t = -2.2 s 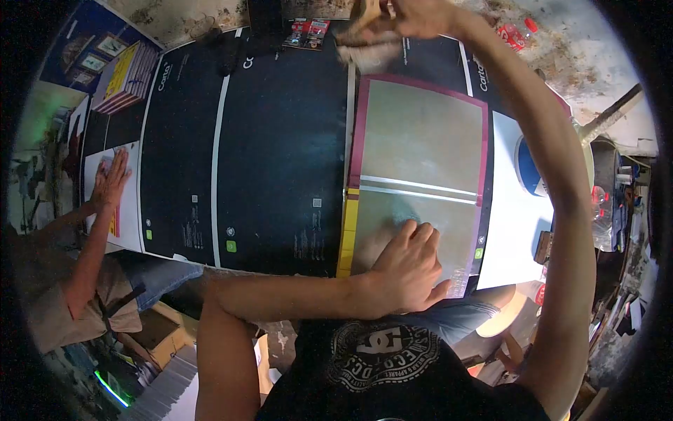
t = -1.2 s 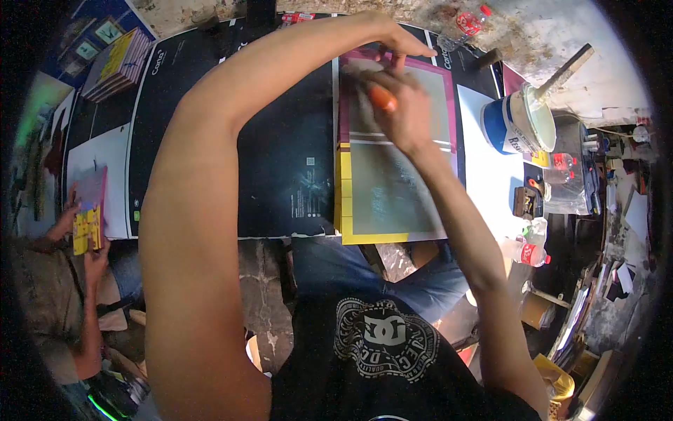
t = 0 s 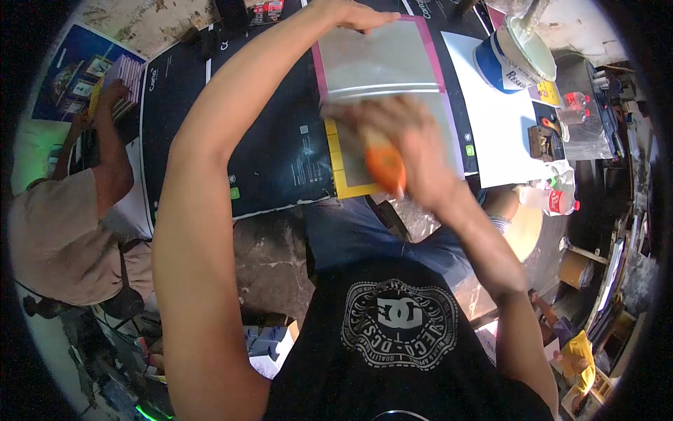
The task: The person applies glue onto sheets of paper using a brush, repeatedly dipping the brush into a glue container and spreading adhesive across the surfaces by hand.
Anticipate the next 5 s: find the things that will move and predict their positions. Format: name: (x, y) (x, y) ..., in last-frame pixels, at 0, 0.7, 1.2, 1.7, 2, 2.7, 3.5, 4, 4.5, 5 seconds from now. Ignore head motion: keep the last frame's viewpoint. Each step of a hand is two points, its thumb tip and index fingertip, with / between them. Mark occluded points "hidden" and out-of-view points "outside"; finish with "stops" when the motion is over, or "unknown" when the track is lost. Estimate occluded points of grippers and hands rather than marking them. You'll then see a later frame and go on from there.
wide brush with orange-tipped handle: (373, 142) (336, 172) (378, 206) (385, 209) (347, 209) (412, 198) (447, 138) (474, 141) (557, 121) (419, 59)
left hand: (396, 21)/(364, 33) (401, 26)/(362, 22) (400, 23)/(366, 28) (397, 26)/(367, 27) (399, 24)/(367, 30) (405, 27)/(370, 27) (411, 32)/(368, 27) (396, 26)/(362, 19) (356, 82)/(341, 65) (361, 147)/(347, 119)
right hand: (369, 151)/(346, 125) (349, 175)/(331, 156) (389, 201)/(368, 182) (394, 191)/(378, 170) (357, 212)/(348, 193) (415, 159)/(392, 136) (460, 150)/(438, 141) (483, 153)/(466, 139) (544, 120)/(543, 111) (411, 52)/(422, 62)

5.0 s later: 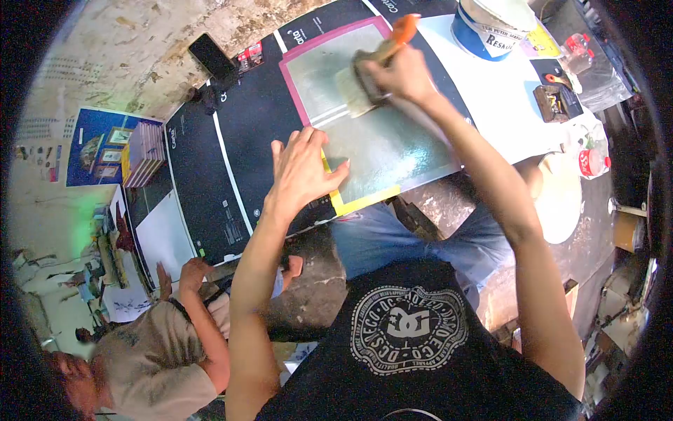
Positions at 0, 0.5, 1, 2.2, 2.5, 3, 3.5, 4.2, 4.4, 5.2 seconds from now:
wide brush with orange-tipped handle: (376, 63) (335, 34) (389, 1) (544, 141) (552, 138) (570, 13) outside outside outside (385, 113)
grey book cover with pink and yellow border: (368, 105) (368, 105) (368, 105) (362, 100) (325, 113) (242, 178) (164, 239) stops
left hand: (343, 166)/(324, 144) (344, 165)/(323, 140) (342, 168)/(322, 143) (300, 113)/(302, 117) (265, 130)/(270, 134) (199, 186)/(198, 187) (196, 179)/(187, 173) (231, 218)/(226, 197) (313, 145)/(317, 131) (310, 148)/(320, 137)
right hand: (364, 61)/(383, 64) (327, 37)/(345, 33) outside (553, 132)/(550, 128) (563, 132)/(558, 126) (568, 8)/(565, 8) outside outside outside (373, 108)/(389, 108)

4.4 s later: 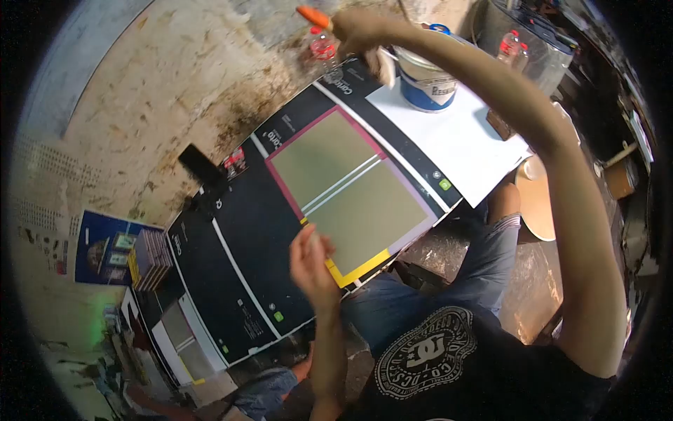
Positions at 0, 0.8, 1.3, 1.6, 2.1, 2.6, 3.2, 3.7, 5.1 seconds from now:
wide brush with orange-tipped handle: (355, 40) (361, 199) (315, 153) (360, 136) (385, 183) (411, 195) (373, 135) (380, 122) (259, 134)
left hand: (311, 242)/(311, 229) (308, 243)/(314, 231) (326, 233)/(321, 227) (313, 244)/(315, 235) (295, 267)/(314, 246) (304, 252)/(326, 238) (320, 242)/(335, 237) (326, 231)/(336, 231) (320, 239)/(334, 240)
right hand: (339, 50)/(346, 39) (351, 197)/(364, 193) (306, 156)/(314, 147) (344, 138)/(354, 135) (368, 186)/(377, 180) (397, 202)/(406, 194) (363, 148)/(362, 139) (368, 125)/(373, 117) (255, 129)/(248, 128)

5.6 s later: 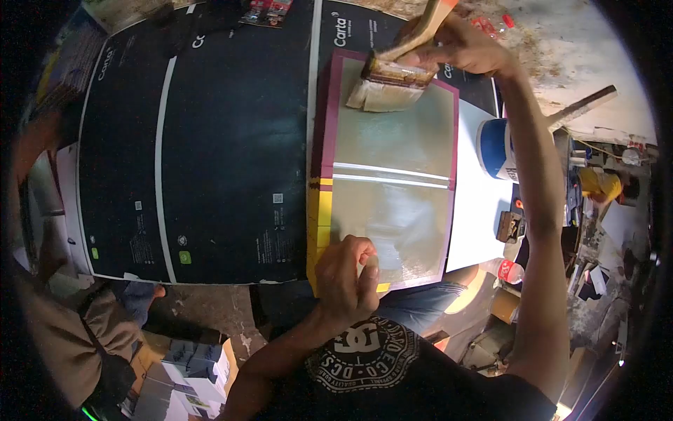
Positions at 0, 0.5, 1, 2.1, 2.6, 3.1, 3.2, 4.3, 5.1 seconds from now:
wide brush with orange-tipped handle: (405, 58) (493, 59) (481, 153) (517, 244) (504, 278) (532, 295) (521, 283) (377, 155) (404, 228)
left hand: (371, 262)/(367, 253) (371, 262)/(366, 256) (377, 258)/(372, 258) (379, 260)/(372, 257) (381, 255)/(375, 256) (479, 147)/(471, 124) (506, 95)/(480, 87) (477, 84)/(413, 85) (471, 98)/(417, 82)
right hand: (417, 42)/(399, 27) (483, 64)/(480, 52) (487, 153)/(486, 138) (513, 237)/(501, 238) (499, 277)/(496, 270) (523, 290)/(530, 281) (507, 286)/(518, 273) (372, 170)/(364, 134) (410, 238)/(409, 216)

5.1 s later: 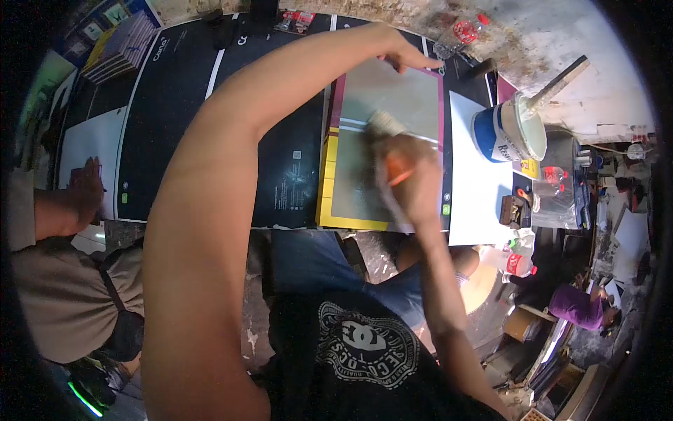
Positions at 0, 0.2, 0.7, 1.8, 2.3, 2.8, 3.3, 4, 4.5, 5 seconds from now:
wide brush with orange-tipped handle: (391, 153) (354, 239) (356, 242) (346, 280) (346, 290) (414, 276) (452, 263) (536, 189) (434, 121) (456, 45)
left hand: (443, 71)/(408, 70) (445, 73)/(404, 69) (443, 77)/(417, 66) (440, 72)/(403, 69) (442, 71)/(407, 59) (443, 76)/(404, 66) (439, 78)/(402, 69) (416, 140)/(396, 108) (372, 207)/(368, 160) (369, 205)/(367, 161)
right hand: (397, 162)/(394, 143) (365, 240)/(354, 212) (368, 238)/(347, 213) (360, 280)/(347, 256) (361, 270)/(346, 251) (419, 268)/(406, 252) (456, 257)/(442, 243) (523, 194)/(526, 180) (426, 118)/(430, 122) (447, 57)/(445, 48)

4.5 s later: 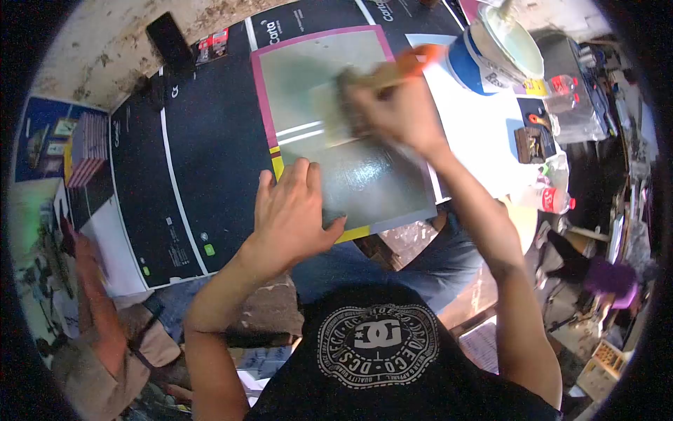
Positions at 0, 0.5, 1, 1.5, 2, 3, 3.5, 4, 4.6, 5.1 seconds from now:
wide brush with orange-tipped handle: (373, 89) outside (245, 16) (244, 50) (413, 98) (547, 223) (534, 37) (526, 16) outside (452, 80)
grey book cover with pink and yellow border: (339, 124) (339, 124) (339, 124) (339, 124) (339, 124) (304, 123) (186, 196) (194, 195) stops
left hand: (336, 221)/(313, 171) (333, 220)/(312, 173) (333, 217)/(310, 169) (334, 221)/(311, 173) (342, 223)/(316, 175) (245, 143)/(243, 145) (151, 209)/(152, 214) unknown
right hand: (360, 91)/(371, 92) (358, 3)/outside (244, 19)/(251, 13) (260, 67)/(261, 53) (406, 85)/(419, 100) (555, 216)/(553, 211) (561, 35)/(560, 43) unknown

